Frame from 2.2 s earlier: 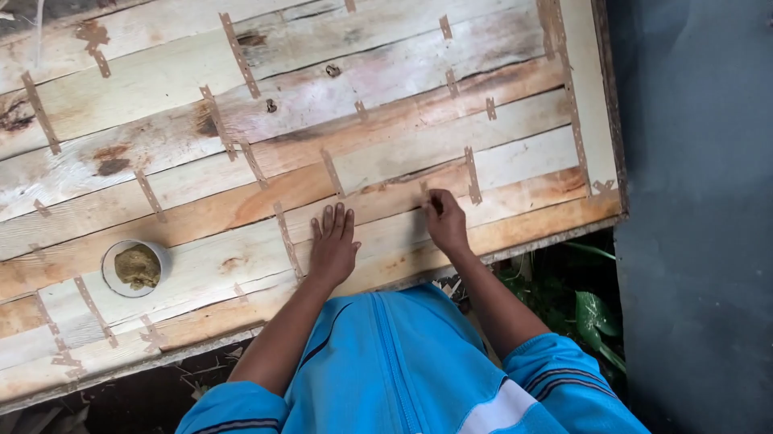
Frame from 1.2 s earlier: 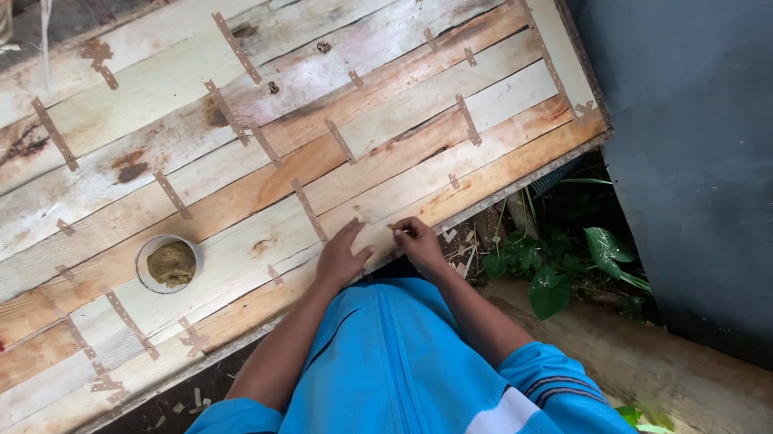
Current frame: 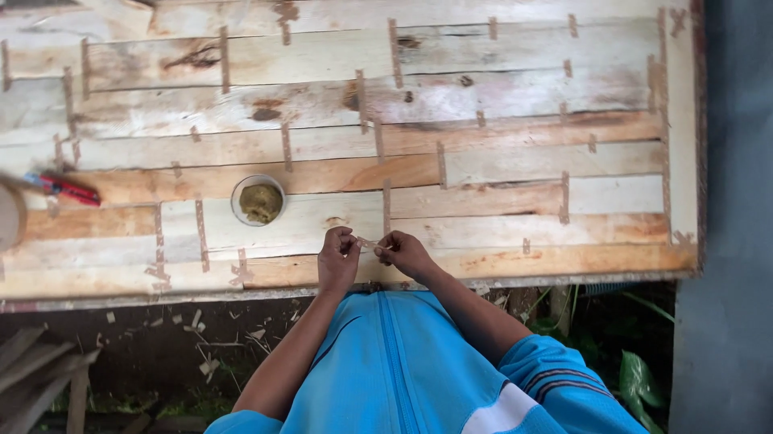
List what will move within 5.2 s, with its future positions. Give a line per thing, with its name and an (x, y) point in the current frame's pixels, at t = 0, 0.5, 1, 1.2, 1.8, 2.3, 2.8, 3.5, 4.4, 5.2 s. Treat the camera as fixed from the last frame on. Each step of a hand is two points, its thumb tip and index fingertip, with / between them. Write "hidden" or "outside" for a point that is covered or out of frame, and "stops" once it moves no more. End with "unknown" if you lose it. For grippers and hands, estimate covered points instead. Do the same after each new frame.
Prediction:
short strip of brown perforated paper tape: (368, 245) (315, 240) (261, 225) (276, 220) (285, 197) (260, 231) (269, 215) (276, 192) (262, 216) (250, 217)
clear plastic cup with olive sponge: (258, 200) (258, 200) (258, 200) (258, 200) (227, 211) (265, 228) stops
left hand: (357, 242)/(348, 233) (301, 239)/(293, 229) (247, 217)/(241, 209) (238, 205)/(224, 191) (198, 222)/(200, 213) (247, 218)/(243, 206) (269, 221)/(259, 206) (265, 226)/(258, 192) (250, 217)/(245, 219) (250, 221)/(247, 225)
right hand: (377, 248)/(380, 247) (327, 243)/(333, 245) (273, 231)/(280, 237) (280, 223)/(286, 231) (293, 204)/(293, 209) (279, 230)/(282, 228) (278, 224)/(284, 222) (293, 197)/(298, 196) (276, 216)/(280, 212) (259, 215)/(273, 203)

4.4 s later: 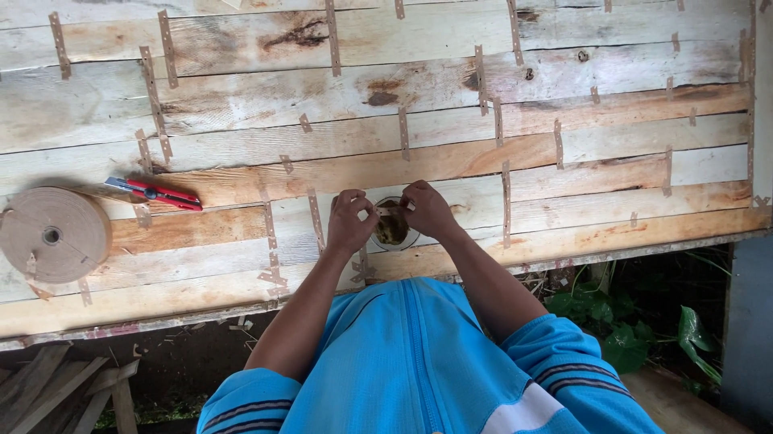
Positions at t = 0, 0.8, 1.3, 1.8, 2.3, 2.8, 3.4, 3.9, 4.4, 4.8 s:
short strip of brown perforated paper tape: (386, 211) (377, 213) (378, 213) (347, 220) (405, 261) (417, 277) (404, 281) (343, 271) (244, 275) (214, 283)
clear plastic cup with olive sponge: (393, 224) (393, 224) (391, 221) (401, 186) stops
left hand: (376, 213)/(370, 215) (376, 216)/(373, 221) (366, 217)/(368, 218) (342, 231)/(344, 231) (391, 265)/(392, 267) (407, 278)/(405, 280) (397, 283)/(396, 285) (338, 277)/(339, 277) (222, 287)/(231, 279) (196, 296)/(205, 289)
right hand: (400, 209)/(403, 205) (388, 210)/(405, 197) (394, 206)/(411, 198) (436, 205)/(438, 205) (423, 250)/(420, 250) (428, 266)/(427, 266) (411, 277)/(409, 272) (351, 262)/(350, 259) (259, 263)/(266, 264) (219, 272)/(231, 269)

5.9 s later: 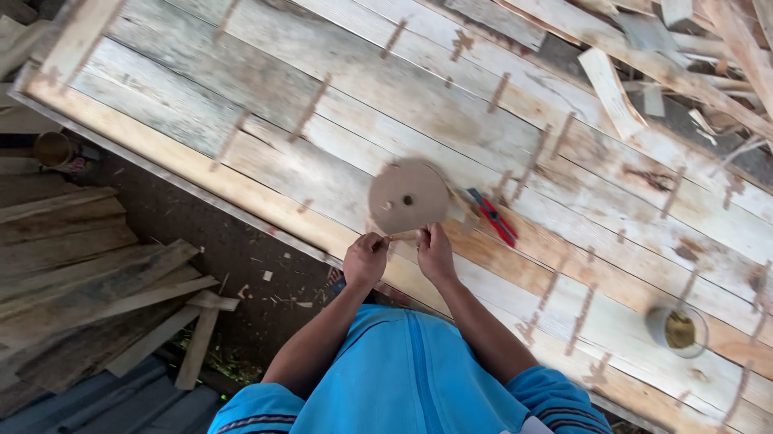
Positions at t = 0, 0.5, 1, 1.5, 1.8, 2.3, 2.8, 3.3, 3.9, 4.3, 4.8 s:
short strip of brown perforated paper tape: (405, 235) (370, 194) (394, 153) (400, 119) (389, 90) (394, 80) (400, 71) (419, 88) (414, 120) (420, 128) (424, 118)
left hand: (386, 241)/(384, 247) (336, 203)/(329, 193) (344, 175)/(339, 158) (318, 117)/(307, 88) (299, 62)/(289, 26) (316, 49)/(319, 18) (322, 53)/(329, 23) (384, 89)/(400, 69) (389, 123)/(413, 117) (392, 133)/(416, 116) (388, 140)/(417, 123)
right hand: (421, 230)/(421, 237) (389, 191)/(387, 198) (415, 153)/(409, 159) (414, 122)/(411, 126) (405, 94)/(401, 95) (406, 83)/(406, 87) (415, 78)/(413, 79) (432, 95)/(432, 95) (429, 114)/(432, 118) (434, 122)/(438, 127) (430, 116)/(435, 117)

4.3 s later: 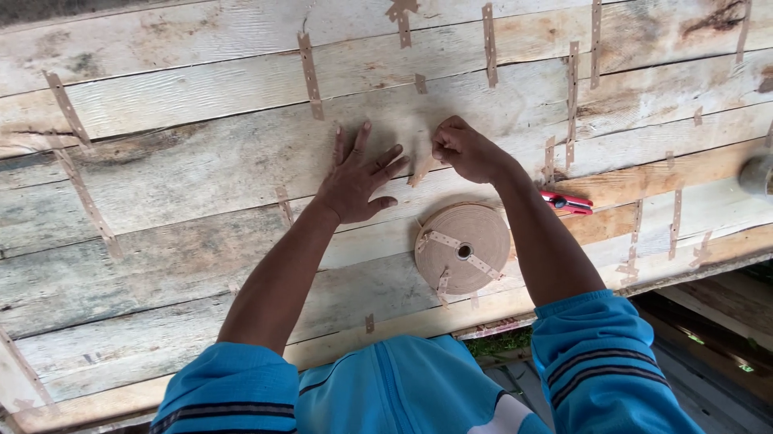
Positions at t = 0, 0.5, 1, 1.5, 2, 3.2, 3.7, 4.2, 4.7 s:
short strip of brown perforated paper tape: (422, 170) (422, 161) (419, 158) (422, 161) (421, 162) hidden (383, 82) (365, 134) (241, 147)
left hand: (397, 202)/(408, 160) (406, 223)/(418, 173) (401, 225)/(416, 184) (400, 224)/(418, 179) (396, 225)/(417, 178) (399, 236)/(417, 181) (395, 239)/(420, 181) (368, 194)/(360, 163) (225, 180)/(174, 123)
right hand: (434, 153)/(441, 154) (425, 149)/(432, 147) (420, 148)/(428, 144) (421, 151)/(432, 144) (420, 152)/(426, 146) (412, 152)/(412, 150) (393, 73)/(403, 74) (373, 124)/(380, 126) (244, 138)/(253, 136)

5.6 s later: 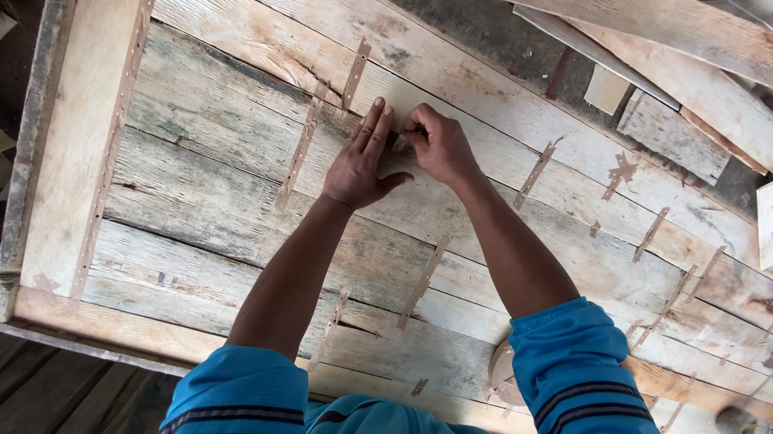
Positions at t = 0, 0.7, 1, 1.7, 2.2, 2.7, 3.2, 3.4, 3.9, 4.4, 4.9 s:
left hand: (412, 181)/(391, 110) (400, 149)/(386, 101) (397, 145)/(389, 104) (392, 146)/(387, 101) (384, 157)/(386, 106) (384, 160)/(387, 108) (383, 163)/(387, 110) (383, 164)/(385, 111) (381, 157)/(384, 107) (379, 159)/(385, 111) (397, 195)/(405, 160)
right hand: (402, 131)/(407, 128) (404, 135)/(404, 136) (405, 125)/(419, 112) (398, 129)/(430, 103) (399, 133)/(425, 108) (398, 134)/(423, 110) (393, 138)/(419, 106) (391, 147)/(406, 122) (394, 152)/(395, 150) (394, 165)/(393, 147) (410, 217)/(413, 206)

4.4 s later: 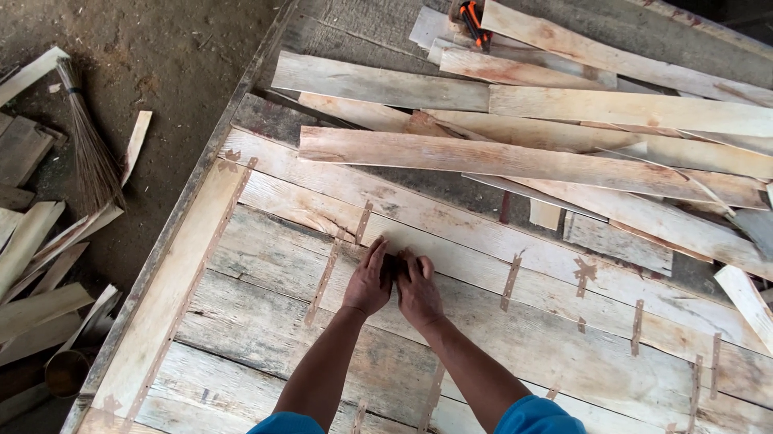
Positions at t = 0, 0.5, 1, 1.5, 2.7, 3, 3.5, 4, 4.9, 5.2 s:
red utility knife: outside outside outside outside outside outside (624, 379) (623, 375) (598, 316) (556, 304)
left hand: (387, 276)/(388, 240) (402, 301)/(405, 273) outside/(474, 418) outside outside outside/(538, 396) (575, 358)/(557, 317) (570, 351)/(548, 308) (575, 336)/(533, 299) (573, 334)/(525, 298)
right hand: (399, 280)/(397, 266) (416, 320)/(417, 310) outside/(468, 431) outside outside outside (613, 384)/(620, 356) (613, 383)/(621, 354) (600, 323)/(596, 314) (567, 309)/(566, 301)

